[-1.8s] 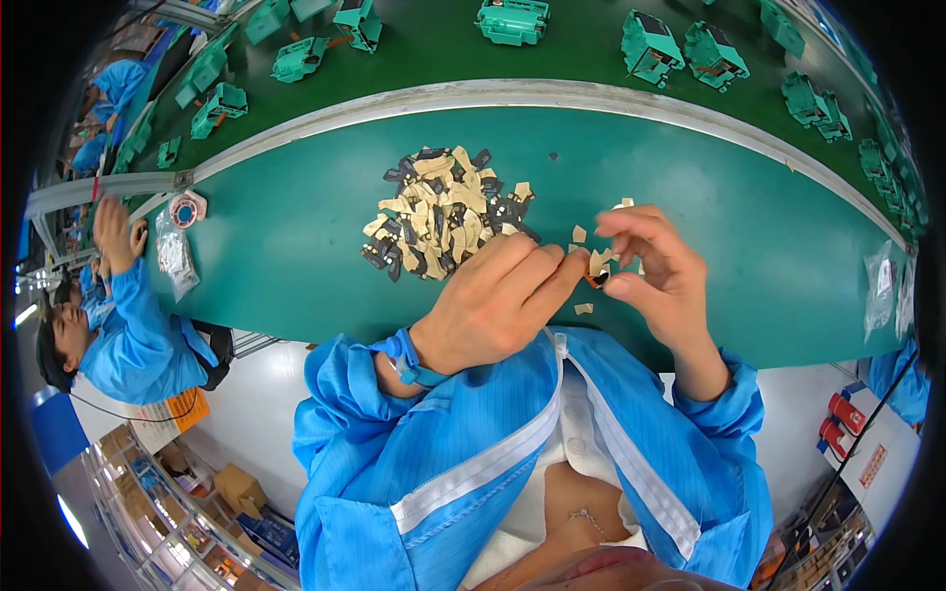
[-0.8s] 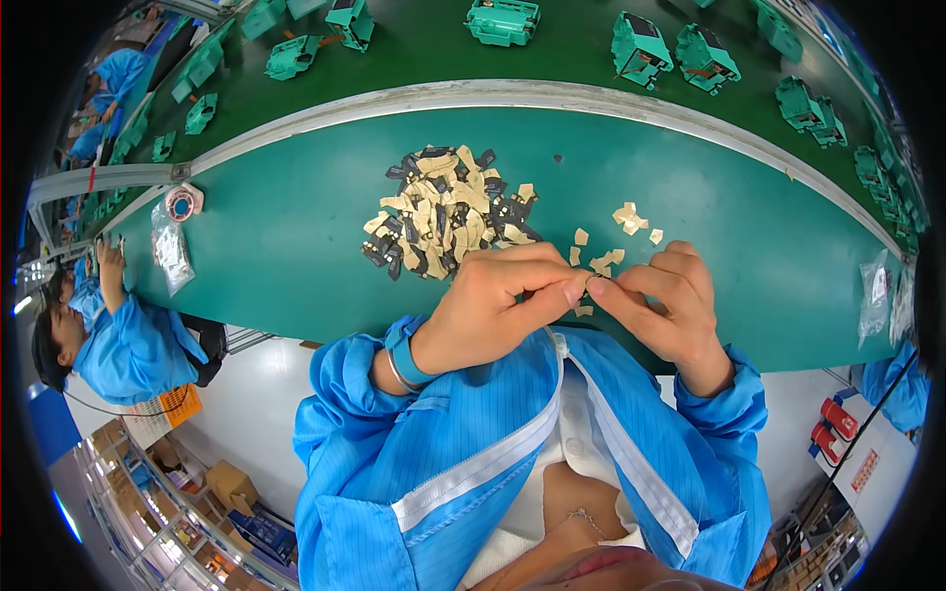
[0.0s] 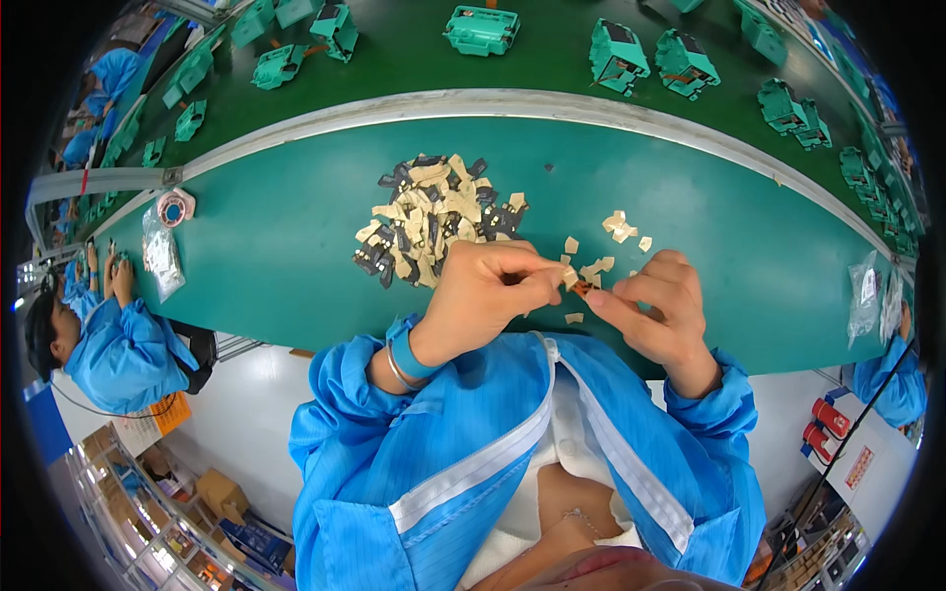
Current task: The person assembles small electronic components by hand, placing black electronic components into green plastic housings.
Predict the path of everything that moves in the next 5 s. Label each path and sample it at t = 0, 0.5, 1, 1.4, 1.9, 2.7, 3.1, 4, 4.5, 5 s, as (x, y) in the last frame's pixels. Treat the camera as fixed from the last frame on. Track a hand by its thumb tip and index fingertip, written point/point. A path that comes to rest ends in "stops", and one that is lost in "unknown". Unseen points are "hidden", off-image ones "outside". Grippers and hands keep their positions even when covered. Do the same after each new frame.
green plastic housing: (686, 64) (675, 65) (605, 271) (540, 236) (531, 237) (530, 237) (512, 232) (555, 232) (563, 232) (551, 214)
small black flexible component: (581, 288) (621, 191) (658, 75) (628, 275) (618, 272) (601, 266) (566, 276) (542, 285) (540, 275) hidden
left hand: (549, 282)/(558, 278) (545, 264)/(565, 233) (599, 303)/(590, 193) (560, 275)/(507, 173) (553, 278)/(496, 171) (544, 282)/(494, 174) (514, 273)/(475, 177) (473, 242)/(517, 214) (484, 244)/(521, 208) (510, 239)/(503, 185)
right hand: (598, 303)/(595, 298) (692, 75)/(733, 56) (646, 159)/(682, 92) (620, 283)/(633, 266) (599, 281)/(614, 263) (595, 280)/(602, 247) (588, 301)/(627, 235) unknown

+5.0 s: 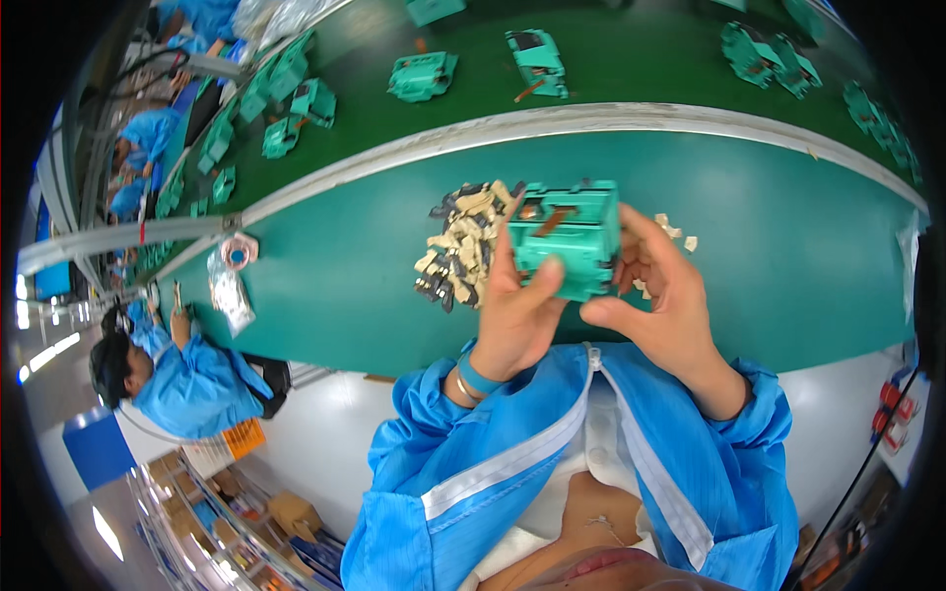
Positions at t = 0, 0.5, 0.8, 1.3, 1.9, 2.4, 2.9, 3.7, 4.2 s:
green plastic housing: (563, 239) (651, 34) (635, 38) stops
small black flexible component: hidden (568, 260) (567, 260) (586, 254) (607, 268) (620, 277) (628, 274) (642, 271) (638, 269)
left hand: (548, 258)/(539, 204) (560, 269)/(560, 253) (553, 262)/(554, 251) (572, 259)/(562, 237) (586, 276)/(598, 253) (592, 290)/(612, 261) (609, 280)/(618, 259) (629, 273)/(636, 277) (623, 267)/(631, 271)
right hand: (602, 273)/(608, 209) (681, 38)/(685, 40) (650, 163)/(646, 143) (593, 267)/(584, 257) (615, 277)/(610, 272) (626, 280)/(626, 268) (646, 304)/(649, 290) (664, 287)/(655, 267) (660, 281)/(653, 263)

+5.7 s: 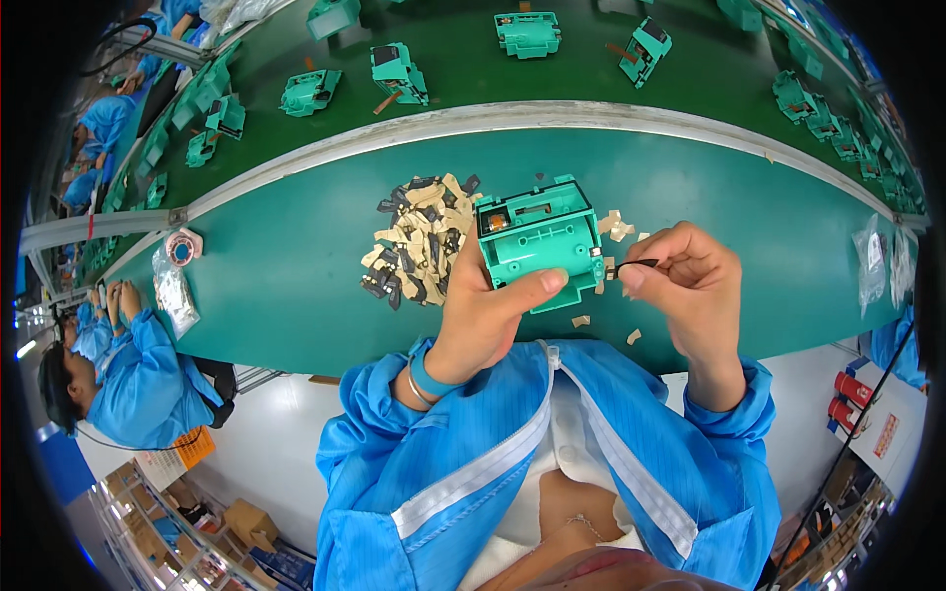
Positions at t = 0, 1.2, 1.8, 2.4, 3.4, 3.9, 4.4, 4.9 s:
green plastic housing: (540, 248) (544, 223) (556, 216) (610, 221) (609, 223) (679, 98) (682, 49) (682, 49)
small black flexible component: (633, 266) (625, 252) (587, 271) (572, 289) (565, 279) hidden hidden hidden
bunch of beige backing paper scraps: (616, 232) (616, 232) (616, 232) (616, 232) (616, 232) (616, 232) (626, 210) (658, 217)
left hand: (558, 278)/(542, 210) (566, 268)/(535, 198) (535, 274)/(484, 177) (520, 265)/(513, 188) (515, 259)/(523, 191) (500, 252)/(488, 213) (520, 246)/(520, 231) (513, 244)/(515, 231)
right hand: (630, 273)/(645, 262) (608, 262)/(626, 248) (616, 280)/(648, 212) (592, 274)/(615, 264) (587, 264)/(589, 247) (698, 116)/(691, 118) (577, 292)/(555, 264) (630, 283)/(624, 242)

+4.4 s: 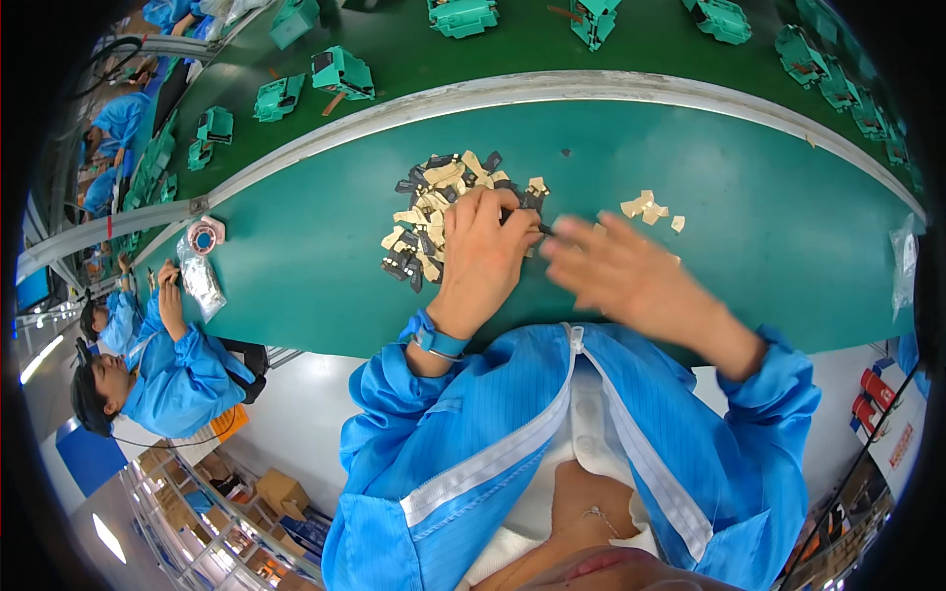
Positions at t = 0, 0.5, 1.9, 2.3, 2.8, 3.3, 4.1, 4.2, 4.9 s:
green plastic housing: (801, 56) (801, 56) (801, 56) (801, 56) (801, 56) (801, 56) (801, 56) (801, 56) (753, 41)
small black flexible component: hidden hidden (562, 233) (558, 233) (590, 243) (612, 238) (626, 255) (625, 256) (737, 86)
bunch of beige backing paper scraps: (646, 220) (685, 216) (700, 189) stops
left hand: (532, 237)/(532, 221) (524, 235)/(526, 221) (531, 236)/(548, 216) (516, 243)/(541, 222) (575, 248)/(579, 238) (592, 248)/(596, 237) (616, 245)/(622, 244) (617, 244)/(623, 245) (637, 227)/(628, 219)
right hand: (593, 289)/(570, 259) (653, 279)/(648, 235) (572, 234)/(559, 221) (572, 232)/(562, 216) (594, 246)/(600, 234) (638, 257)/(642, 250) (651, 255)/(643, 240) (650, 256)/(642, 241) (751, 43)/(786, 38)

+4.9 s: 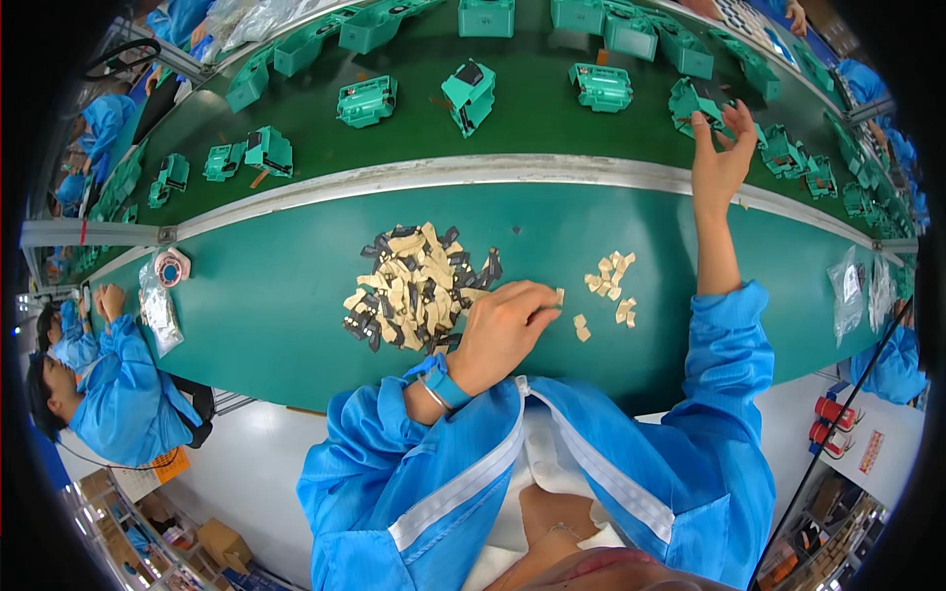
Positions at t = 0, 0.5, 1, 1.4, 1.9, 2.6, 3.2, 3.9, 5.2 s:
green plastic housing: (695, 111) (663, 123) (547, 312) (525, 354) (462, 283) (477, 282) (480, 281) (502, 278) (522, 280)
small black flexible component: (669, 163) (715, 80) (600, 157) (507, 176) (566, 317) (555, 298) (551, 295) (527, 315) (518, 326)
left hand: (559, 312)/(550, 305) (542, 318)/(536, 303) (547, 339)/(526, 247) (532, 345)/(530, 289) (505, 325)/(489, 264) (510, 331)/(477, 265) (509, 332)/(475, 269) (490, 334)/(481, 271) (478, 335)/(485, 283)
right hand: (694, 113)/(733, 102) (671, 122)/(713, 92) (557, 304)/(609, 171) (536, 321)/(529, 191) (566, 327)/(583, 312) (539, 306)/(555, 294) (536, 305)/(551, 289) (539, 312)/(551, 305) (532, 321)/(555, 314)

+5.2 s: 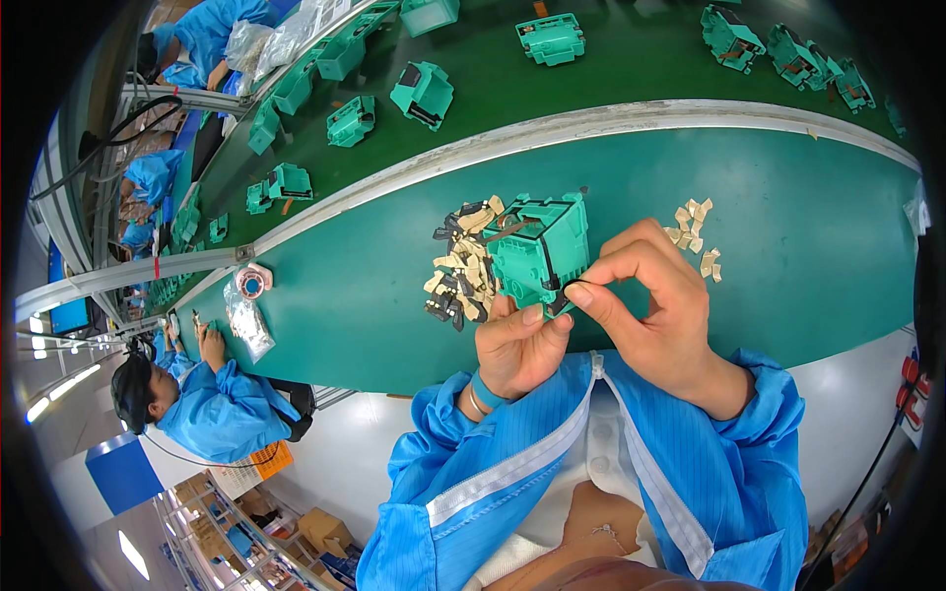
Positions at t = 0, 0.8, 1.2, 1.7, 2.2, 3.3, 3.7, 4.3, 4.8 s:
green plastic housing: (538, 251) (550, 224) (650, 37) (597, 32) stops
green plastic housing: (732, 37) (732, 37) (732, 37) (732, 37) (732, 37) (732, 37) (732, 37) (679, 49) (602, 240)
small black flexible component: hidden hidden hidden (573, 264) (604, 278) (630, 284) (636, 284) (675, 211) (709, 131)
left hand: (527, 310)/(527, 256) (598, 304)/(519, 205) (486, 265)/(475, 245) (562, 270)/(565, 257) (586, 287)/(588, 269) (619, 290)/(626, 287) (622, 277)/(632, 281) (610, 274)/(618, 230) (627, 289)/(616, 217)
right hand: (575, 290)/(597, 280) (601, 246)/(593, 218) (672, 34)/(676, 37) (619, 253)/(611, 225) (607, 279)/(601, 257) (654, 290)/(646, 277) (657, 281)/(651, 272) (704, 38)/(735, 7) (714, 158)/(717, 113)

